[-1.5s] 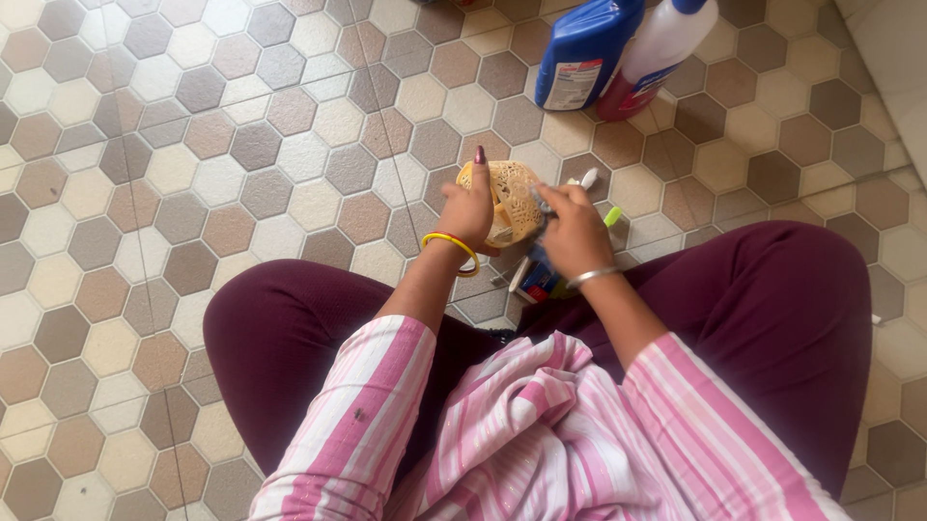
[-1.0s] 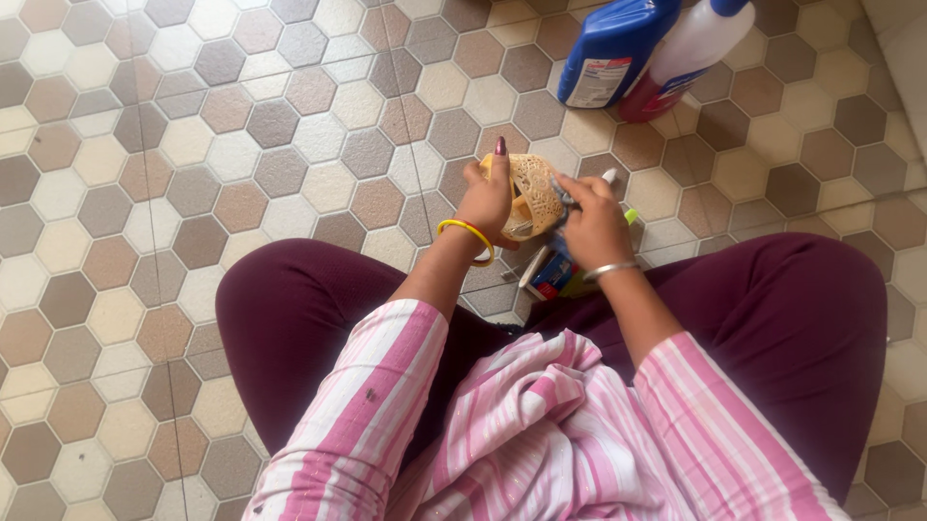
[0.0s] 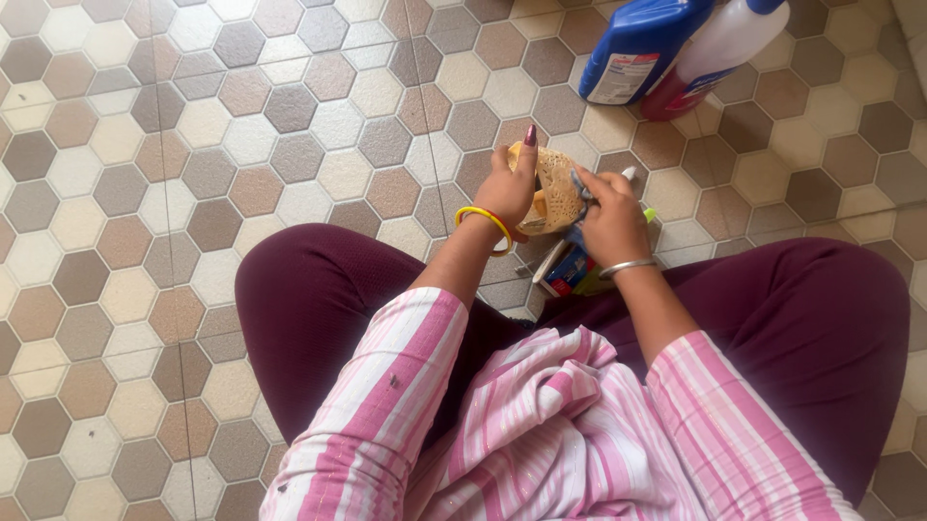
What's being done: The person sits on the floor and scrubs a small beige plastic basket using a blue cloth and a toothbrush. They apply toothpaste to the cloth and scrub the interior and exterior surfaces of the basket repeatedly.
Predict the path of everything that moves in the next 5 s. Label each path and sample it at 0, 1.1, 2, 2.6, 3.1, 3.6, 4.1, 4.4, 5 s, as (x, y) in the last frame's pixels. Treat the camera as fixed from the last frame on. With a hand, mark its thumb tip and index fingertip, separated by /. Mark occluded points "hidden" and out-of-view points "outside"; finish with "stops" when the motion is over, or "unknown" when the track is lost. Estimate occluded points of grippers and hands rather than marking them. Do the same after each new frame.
blue-grey cloth: (582, 198) (566, 198) (580, 197) (573, 198) (571, 202) (566, 200) (556, 206) (569, 202) (575, 204)
left hand: (535, 132)/(500, 137) (545, 190)/(507, 154) (533, 178)/(508, 139) (523, 140)/(523, 143) (522, 139)/(519, 160) (525, 144)/(521, 168) (527, 154)/(517, 177) (539, 158)/(494, 149) (546, 175)/(519, 136)
right hand: (597, 203)/(577, 167) (583, 188)/(556, 154) (597, 191)/(574, 155) (590, 199)/(569, 160) (586, 203)/(566, 166) (579, 201)/(560, 160) (572, 211)/(553, 167) (582, 203)/(570, 164) (588, 202)/(576, 169)

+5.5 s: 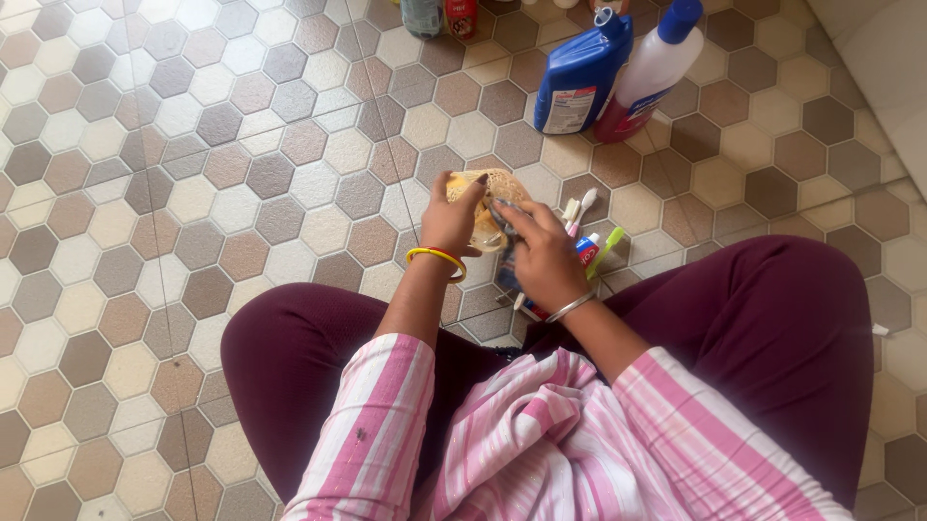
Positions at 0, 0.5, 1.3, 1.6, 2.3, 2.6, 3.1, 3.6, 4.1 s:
blue-grey cloth: (508, 242) (509, 238) (530, 219) (513, 239) (530, 230) (529, 225) (527, 229) (522, 231) (519, 233)
left hand: (483, 185)/(452, 172) (472, 173)/(441, 178) (458, 167)/(437, 181) (453, 168)/(436, 180) (455, 165)/(437, 180) (460, 169)/(440, 180) (479, 175)/(449, 169) (485, 184)/(455, 169) (491, 194)/(456, 196)
right hand: (529, 241)/(502, 204) (529, 236)/(506, 196) (547, 218)/(530, 176) (532, 238)/(509, 194) (548, 228)/(524, 189) (545, 225)/(521, 188) (544, 226)/(515, 195) (538, 226)/(508, 195) (536, 231)/(509, 199)

